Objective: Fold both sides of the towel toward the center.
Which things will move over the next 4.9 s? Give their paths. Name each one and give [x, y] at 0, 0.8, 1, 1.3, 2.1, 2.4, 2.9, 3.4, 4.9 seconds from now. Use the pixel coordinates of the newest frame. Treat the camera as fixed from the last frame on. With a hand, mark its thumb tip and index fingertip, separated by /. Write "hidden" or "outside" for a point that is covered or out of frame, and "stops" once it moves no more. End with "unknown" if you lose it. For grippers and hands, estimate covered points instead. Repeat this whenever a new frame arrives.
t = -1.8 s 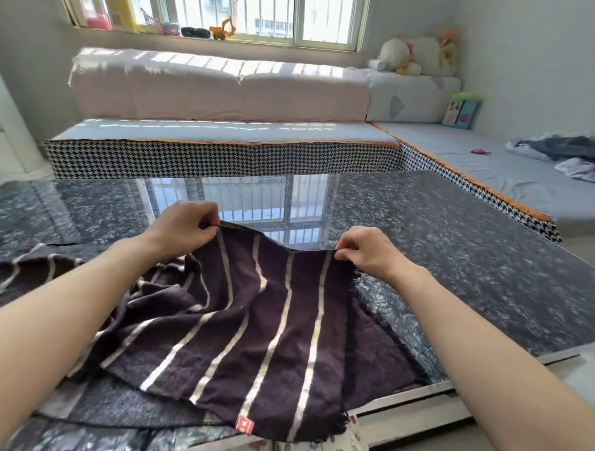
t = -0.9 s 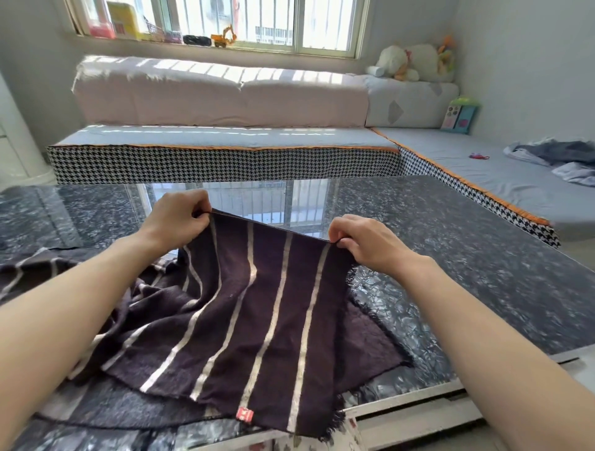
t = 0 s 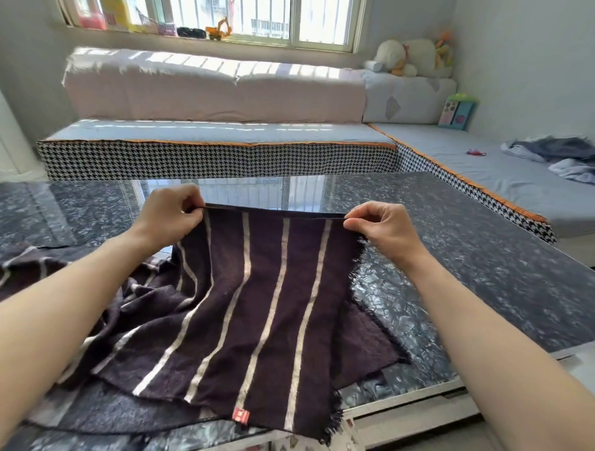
dark brown striped towel: [212, 318] [212, 249] [211, 251] [217, 251] [219, 263] [185, 230] [189, 220] [213, 236] [258, 306]
left hand: [196, 210]/[203, 209] [192, 143]/[193, 138] [184, 136]/[184, 133] [188, 143]/[188, 141] [174, 167]/[178, 166] [136, 103]/[138, 96] [99, 80]/[103, 71] [76, 60]/[93, 56] [283, 236]/[274, 226]
right hand: [342, 224]/[346, 220] [367, 118]/[377, 122] [368, 114]/[377, 118] [385, 92]/[392, 98] [407, 111]/[414, 116] [399, 112]/[407, 117] [402, 106]/[412, 110] [474, 90]/[464, 85] [344, 225]/[348, 224]

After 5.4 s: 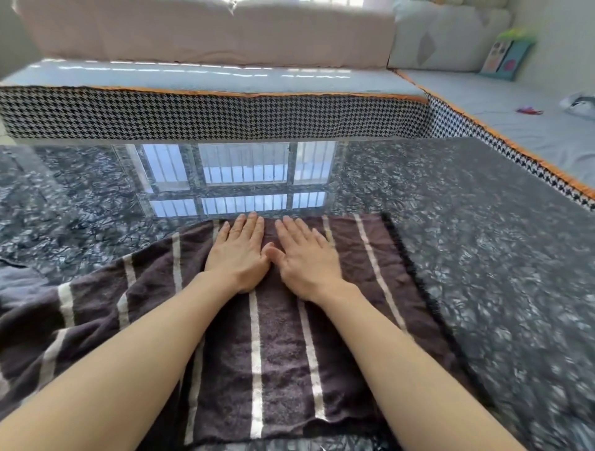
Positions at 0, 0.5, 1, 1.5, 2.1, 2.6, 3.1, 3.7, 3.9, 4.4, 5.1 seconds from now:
dark brown striped towel: [242, 330] [244, 326] [203, 327] [197, 338] [232, 354] [227, 354] [210, 355] [236, 351] [234, 351] [236, 349] [239, 348]
left hand: [271, 240]/[260, 213] [260, 244]/[259, 219] [308, 307]/[300, 277] [356, 402]/[321, 301] [368, 327]/[359, 291] [209, 267]/[212, 248] [156, 271]/[157, 250] [58, 319]/[72, 309] [28, 322]/[44, 317] [37, 265]/[44, 242] [119, 254]/[109, 254]
right hand: [274, 242]/[284, 215] [364, 231]/[380, 213] [325, 333]/[334, 292] [391, 337]/[400, 298] [376, 282]/[380, 252] [351, 286]/[354, 255] [307, 267]/[318, 240] [306, 270]/[317, 243] [306, 270]/[318, 243] [306, 270]/[318, 244] [306, 253]/[313, 244]

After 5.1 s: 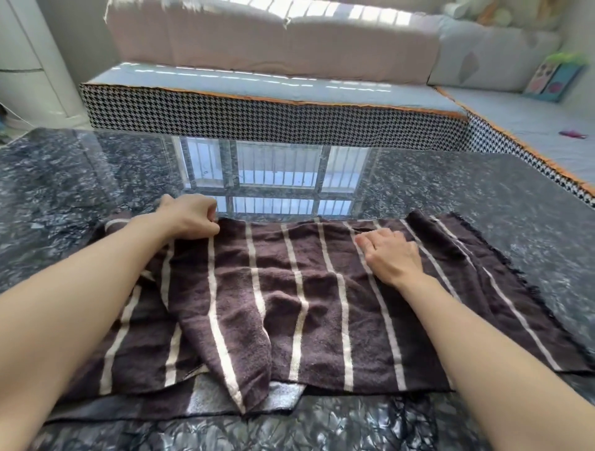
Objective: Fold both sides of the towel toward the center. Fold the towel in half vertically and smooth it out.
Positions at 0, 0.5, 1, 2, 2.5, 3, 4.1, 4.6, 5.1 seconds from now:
dark brown striped towel: [297, 307] [298, 311] [295, 310] [293, 306] [290, 304] [285, 264] [291, 297] [292, 287] [288, 292]
left hand: [212, 221]/[207, 220] [223, 225]/[223, 221] [201, 221]/[209, 218] [204, 212]/[200, 213] [192, 199]/[198, 201] [162, 159]/[170, 151] [184, 218]/[193, 215] [251, 226]/[255, 218] [235, 349]/[232, 302]
right hand: [358, 236]/[362, 232] [376, 234]/[389, 220] [375, 235]/[387, 220] [395, 221]/[385, 214] [380, 223]/[378, 219] [433, 165]/[432, 169] [380, 222]/[372, 217] [350, 219]/[344, 210] [293, 302]/[294, 297]

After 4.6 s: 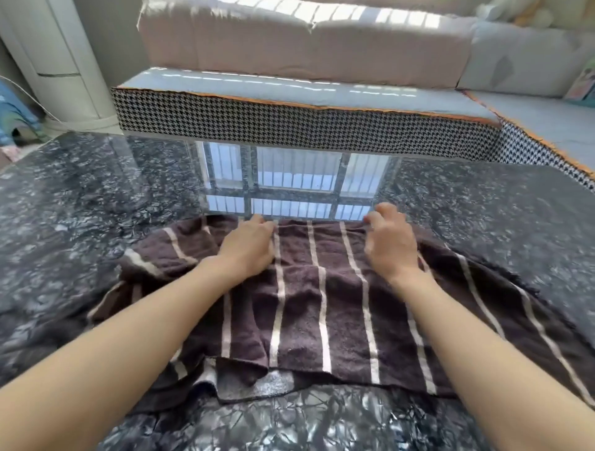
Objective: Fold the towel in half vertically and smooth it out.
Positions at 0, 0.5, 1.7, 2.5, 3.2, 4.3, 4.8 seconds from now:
dark brown striped towel: [307, 302] [303, 311] [289, 320] [294, 320] [301, 320] [304, 315] [306, 317]
left hand: [267, 237]/[272, 227] [245, 370]/[244, 316] [203, 384]/[202, 361] [205, 401]/[204, 394] [228, 418]/[242, 394] [261, 377]/[260, 374] [265, 377]/[259, 374]
right hand: [372, 233]/[366, 223] [308, 322]/[309, 316] [250, 364]/[255, 361] [277, 354]/[273, 357] [351, 335]/[354, 301] stops

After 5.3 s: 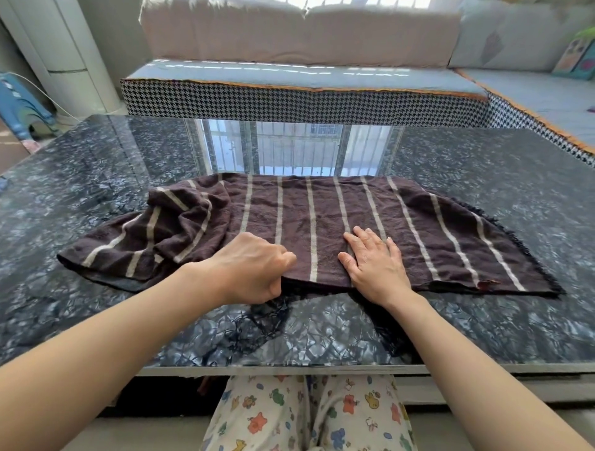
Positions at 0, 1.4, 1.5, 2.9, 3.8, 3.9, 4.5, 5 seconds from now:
dark brown striped towel: [305, 234] [291, 241] [292, 241] [380, 242] [385, 234] [382, 235] [379, 233] [373, 235]
left hand: [274, 266]/[273, 267] [344, 223]/[336, 202] [344, 223]/[336, 201] [451, 222]/[434, 199] [239, 175]/[245, 159] [245, 191]/[257, 187] [231, 153]/[226, 150] [208, 182]/[218, 184]
right hand: [341, 251]/[345, 229] [438, 208]/[439, 210] [460, 188]/[461, 188] [513, 214]/[525, 202] [330, 200]/[334, 185] stops

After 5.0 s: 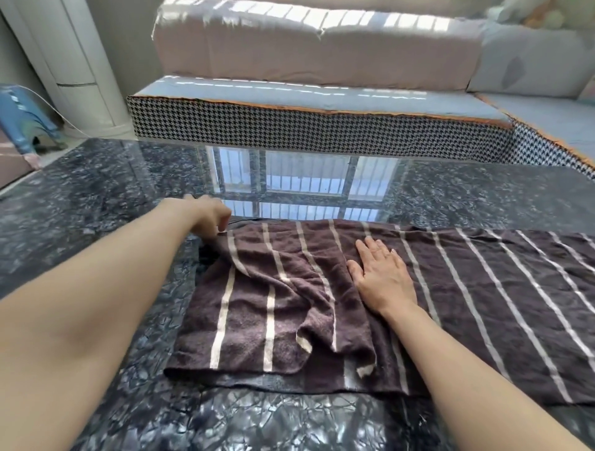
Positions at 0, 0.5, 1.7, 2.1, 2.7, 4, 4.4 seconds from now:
dark brown striped towel: [409, 307] [409, 309] [415, 309] [425, 322] [413, 319] [393, 318] [376, 324]
left hand: [210, 229]/[223, 230] [245, 174]/[245, 174] [223, 303]/[231, 300] [208, 329]/[215, 318] [120, 356]/[136, 310] [258, 306]/[248, 273] [217, 300]/[215, 260]
right hand: [350, 259]/[359, 236] [350, 258]/[358, 236] [369, 261]/[360, 243] [358, 296]/[361, 271] [356, 297]/[360, 271] [278, 399]/[248, 350] [263, 408]/[233, 363]

